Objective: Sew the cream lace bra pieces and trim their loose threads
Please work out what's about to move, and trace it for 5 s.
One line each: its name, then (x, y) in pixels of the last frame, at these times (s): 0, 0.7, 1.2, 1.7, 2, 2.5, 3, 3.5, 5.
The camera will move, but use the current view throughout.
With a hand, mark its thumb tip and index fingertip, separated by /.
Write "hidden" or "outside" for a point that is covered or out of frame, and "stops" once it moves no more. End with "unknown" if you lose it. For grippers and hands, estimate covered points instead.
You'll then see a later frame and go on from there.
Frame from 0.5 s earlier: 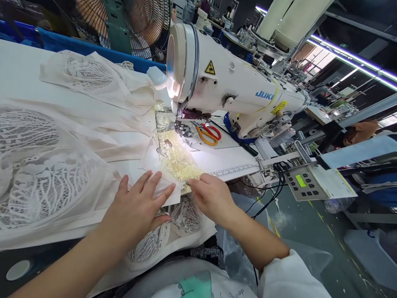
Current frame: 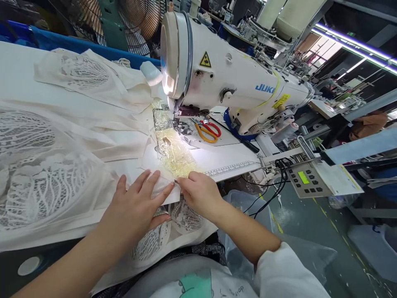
cream lace bra piece: (65, 180) (58, 178) (53, 179) (46, 181) (46, 181) (46, 178) (49, 177) (49, 177) (89, 139)
left hand: (164, 208)/(171, 186) (161, 209)/(171, 185) (162, 208)/(172, 185) (162, 212)/(168, 189) (162, 213)/(170, 190) (171, 213)/(168, 185) (168, 205)/(169, 179) (176, 194)/(169, 164) (176, 146)/(172, 136)
right hand: (181, 187)/(179, 186) (186, 187)/(182, 184) (190, 187)/(183, 181) (183, 180)/(183, 180) (192, 163)/(193, 164) (171, 172)/(177, 170) (192, 154)/(190, 153) (238, 162)/(232, 163) (177, 172)/(175, 162)

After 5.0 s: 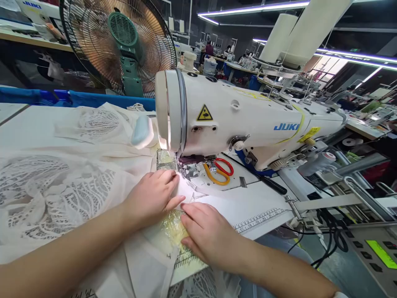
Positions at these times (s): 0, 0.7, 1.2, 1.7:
cream lace bra piece: (78, 207) (80, 203) (81, 197) (83, 196)
left hand: (182, 195)/(178, 180) (180, 195)/(178, 178) (176, 190)/(179, 179) (165, 207)/(182, 203)
right hand: (181, 241)/(180, 221) (184, 238)/(178, 220) (181, 237)/(176, 219) (187, 234)/(180, 226)

